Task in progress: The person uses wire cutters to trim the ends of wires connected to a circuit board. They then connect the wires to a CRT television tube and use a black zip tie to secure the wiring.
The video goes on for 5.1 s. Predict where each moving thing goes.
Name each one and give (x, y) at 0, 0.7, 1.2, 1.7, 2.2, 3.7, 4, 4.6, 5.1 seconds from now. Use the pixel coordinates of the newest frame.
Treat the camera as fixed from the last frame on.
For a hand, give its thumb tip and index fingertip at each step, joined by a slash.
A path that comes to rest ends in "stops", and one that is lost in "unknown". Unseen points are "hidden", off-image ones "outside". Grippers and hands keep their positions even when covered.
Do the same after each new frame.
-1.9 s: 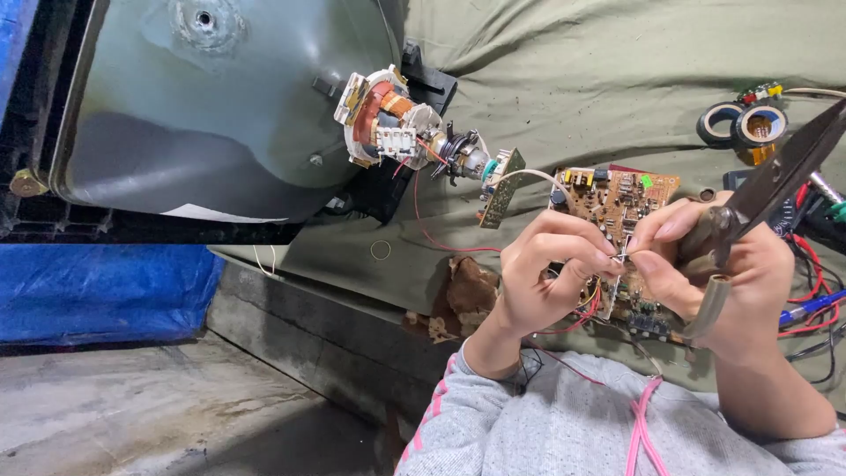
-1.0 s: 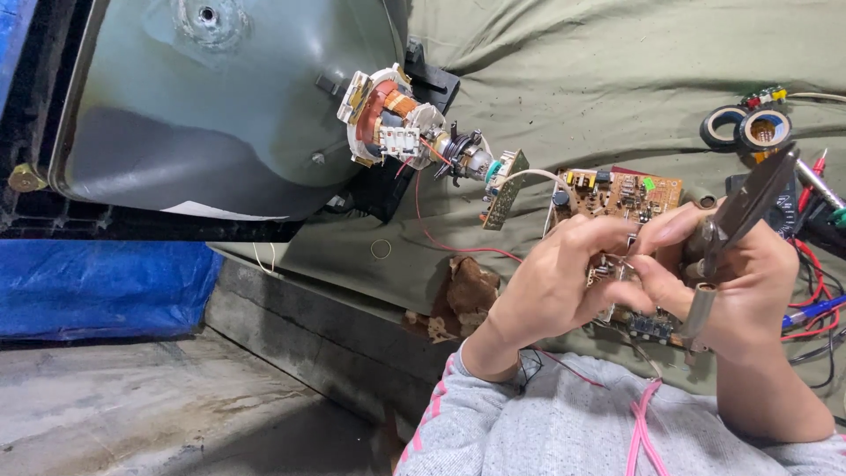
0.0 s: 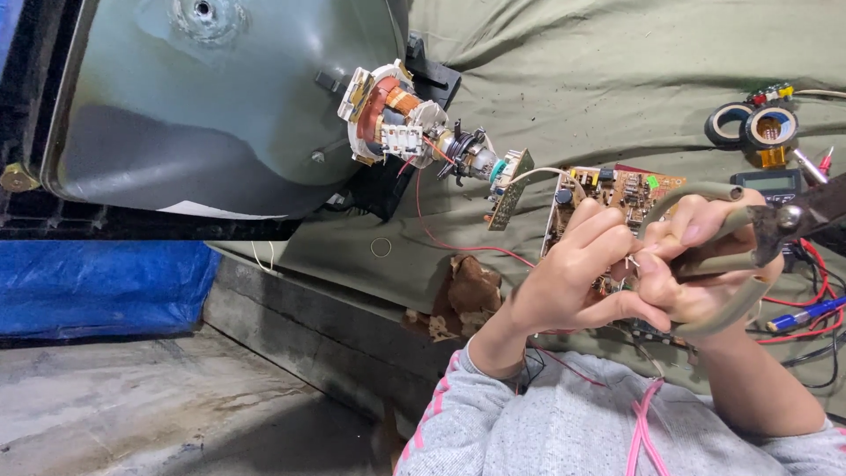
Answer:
large scissors with olive-green handles: (783, 219) (786, 231) (787, 177) (738, 192) (716, 215) (702, 203) (700, 201) (730, 208) (704, 212)
white ribbon cable: (566, 176) (562, 175) (571, 174) (560, 175) (552, 186) (551, 172) stops
left hand: (659, 327)/(615, 273) (644, 300)/(632, 254) (627, 268)/(628, 265) (592, 254)/(608, 257) (587, 253)/(602, 262) (615, 257)/(613, 247) (639, 313)/(608, 254) (591, 236)/(602, 256) (596, 242)/(596, 264)
right hand: (644, 246)/(701, 233) (644, 231)/(713, 228) (644, 245)/(685, 222) (625, 256)/(666, 229) (612, 254)/(654, 235) (624, 241)/(656, 221) (628, 228)/(660, 209) (640, 235)/(680, 218) (620, 243)/(658, 223)

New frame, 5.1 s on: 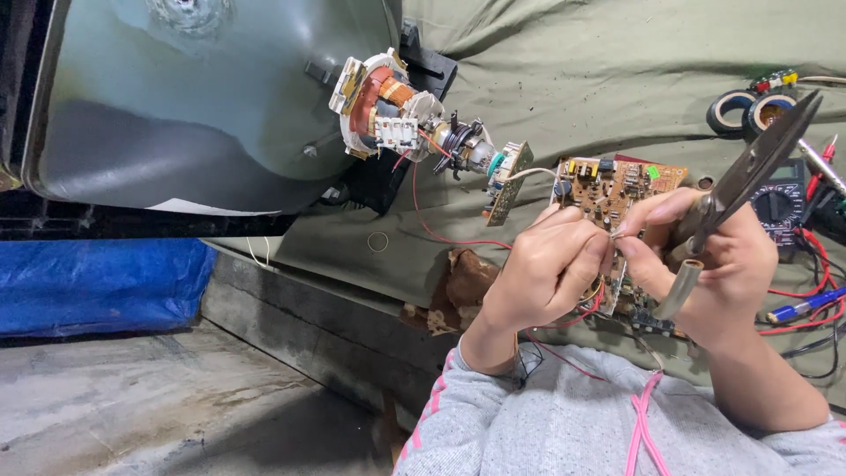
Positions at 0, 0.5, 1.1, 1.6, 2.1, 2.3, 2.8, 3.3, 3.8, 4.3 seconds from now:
large scissors with olive-green handles: (710, 210) (693, 170) (675, 162) (667, 158) (702, 189) (691, 198) (681, 172) (666, 163) (670, 162) (663, 151)
white ribbon cable: (551, 173) (556, 181) (560, 194) stops
left hand: (598, 244)/(597, 265) (599, 249)/(595, 275) (596, 257)/(591, 290) (594, 253)/(589, 290) (598, 261)/(593, 288) (593, 260)/(592, 284) (633, 306)/(618, 284) (634, 293)/(605, 292) (606, 272)/(602, 288) (596, 268)/(592, 287)
right hand: (622, 242)/(661, 222) (627, 250)/(639, 219) (626, 255)/(634, 222) (628, 253)/(627, 220) (621, 277)/(649, 229) (618, 275)/(645, 231) (625, 272)/(637, 231) (626, 271)/(637, 229) (631, 268)/(637, 226) (625, 262)/(631, 221)

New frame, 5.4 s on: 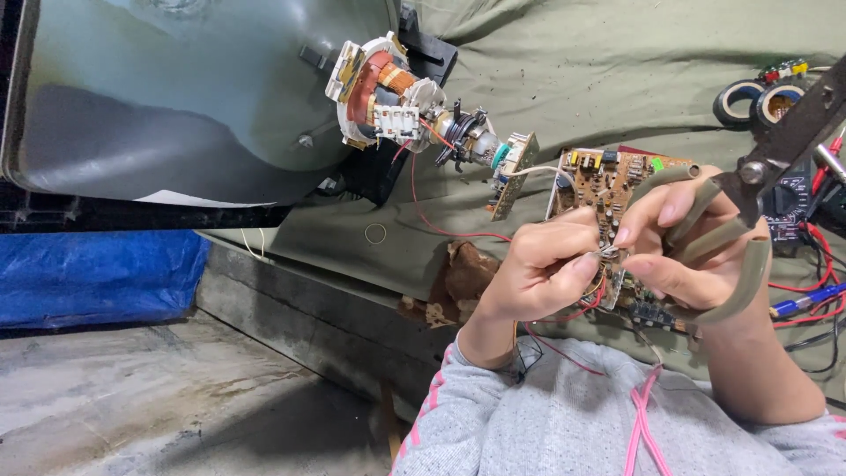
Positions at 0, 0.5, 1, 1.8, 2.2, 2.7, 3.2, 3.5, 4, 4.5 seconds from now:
large scissors with olive-green handles: (751, 175) (733, 185) (733, 201) (733, 208) (736, 179) (766, 187) (782, 189) (756, 241) (702, 279) (702, 284)
white ribbon cable: (563, 175) (556, 162) (562, 166) (568, 170) (568, 158) (615, 181) (624, 190) (642, 208) (601, 222) (593, 218)
left hand: (596, 253)/(571, 277) (598, 238)/(597, 235) (598, 242)/(593, 238) (610, 241)/(604, 237) (618, 239)/(617, 236) (669, 264)/(682, 257) (667, 265)/(675, 273) (676, 294)/(683, 292) (661, 305)/(675, 302) (660, 308)/(677, 308)
right hand: (633, 265)/(669, 224) (622, 247)/(662, 218) (632, 239)/(668, 223) (635, 239)/(672, 226) (643, 238)/(671, 217) (689, 245)/(707, 226) (691, 253)/(712, 238) (683, 297)/(696, 268) (664, 335)/(688, 298) (671, 321)/(709, 315)

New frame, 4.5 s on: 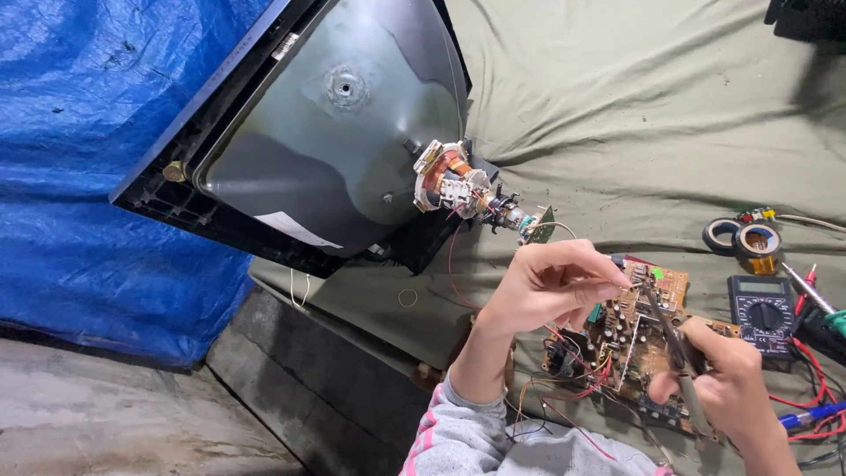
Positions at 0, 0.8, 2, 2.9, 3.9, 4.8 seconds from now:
large scissors with olive-green handles: (678, 352) (671, 347) (668, 344) (670, 332) (654, 351) (659, 351)
left hand: (610, 292)/(616, 284) (606, 292)/(616, 281) (609, 295)/(619, 284) (599, 288)/(589, 252) (609, 282)/(595, 260) (610, 283)/(604, 271)
right hand: (655, 385)/(685, 378) (658, 378)/(674, 380) (675, 370)/(652, 382) (649, 362)/(681, 363) (623, 381)/(653, 360) (635, 382)/(655, 374)

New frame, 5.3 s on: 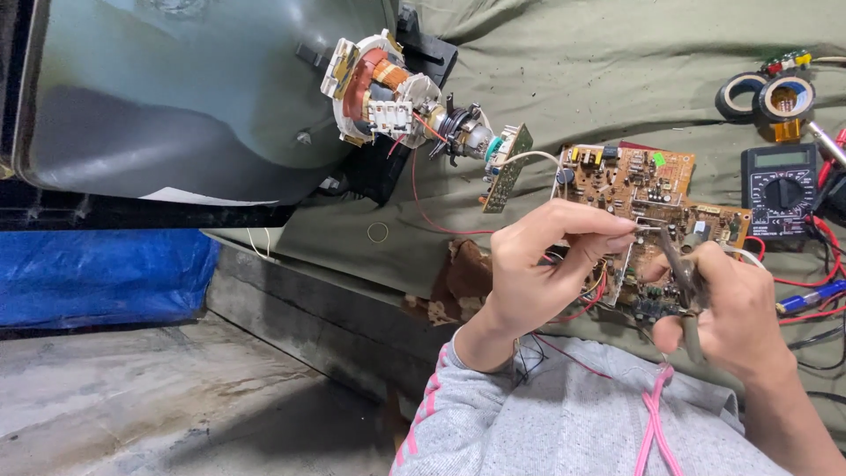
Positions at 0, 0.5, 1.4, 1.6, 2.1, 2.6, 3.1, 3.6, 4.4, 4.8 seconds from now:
large scissors with olive-green handles: (685, 275) (692, 278) (778, 239) outside (762, 151) (760, 162) (761, 172) (810, 154) (778, 156) (768, 153)
white ribbon cable: (554, 160) (558, 165) (571, 173) (568, 178) (569, 204) (569, 191) (569, 186) (575, 180) (566, 180) (572, 176)
left hand: (618, 231)/(621, 226) (616, 232)/(624, 232) (630, 240)/(602, 214) (632, 244)/(609, 211) (623, 268)/(626, 257) (605, 259)/(602, 244) (589, 255)/(603, 252) (600, 252)/(592, 247) (610, 252)/(619, 249) (604, 242)/(614, 258)
right hand: (657, 339)/(662, 275) (643, 302)/(681, 286) (670, 301)/(715, 271) (679, 243)/(753, 238) (650, 243)/(701, 229) (630, 246)/(679, 230) (618, 247)/(669, 229) (662, 227)/(713, 206) (640, 244)/(690, 228) (649, 239)/(688, 225)

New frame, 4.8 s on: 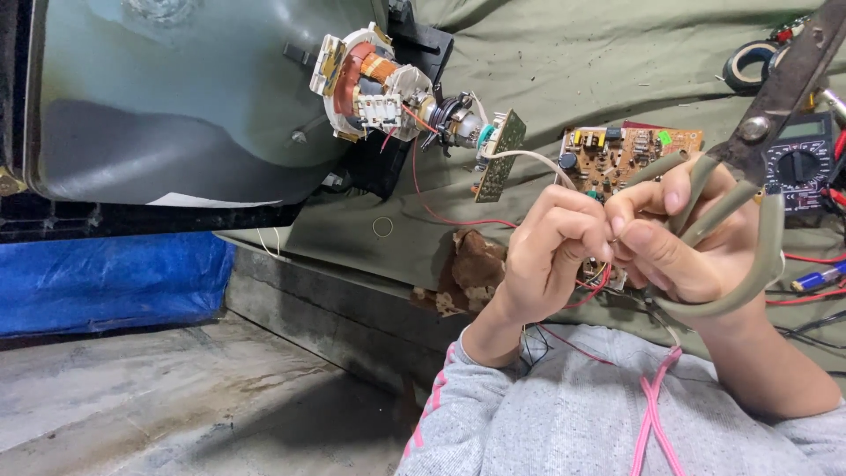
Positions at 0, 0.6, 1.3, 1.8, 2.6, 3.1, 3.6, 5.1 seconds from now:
large scissors with olive-green handles: (752, 132) (754, 127) (747, 140) (775, 136) (700, 248) (653, 259) (646, 264) (658, 253)
white ribbon cable: (554, 167) (553, 171) (558, 179) (563, 183) (549, 152) (562, 162) (557, 167) (546, 159)
left hand: (586, 232)/(599, 248) (597, 252)/(616, 236) (579, 256)/(599, 273) (591, 252)/(562, 253) (592, 223)/(587, 214) (607, 230)/(597, 216) (601, 232)/(591, 223) (599, 232)/(577, 228)
right hand: (635, 226)/(674, 210) (638, 234)/(678, 207) (630, 239)/(670, 217) (652, 234)/(687, 215) (703, 344)/(657, 277) (624, 335)/(670, 282) (612, 331)/(662, 279) (618, 278)/(691, 274)

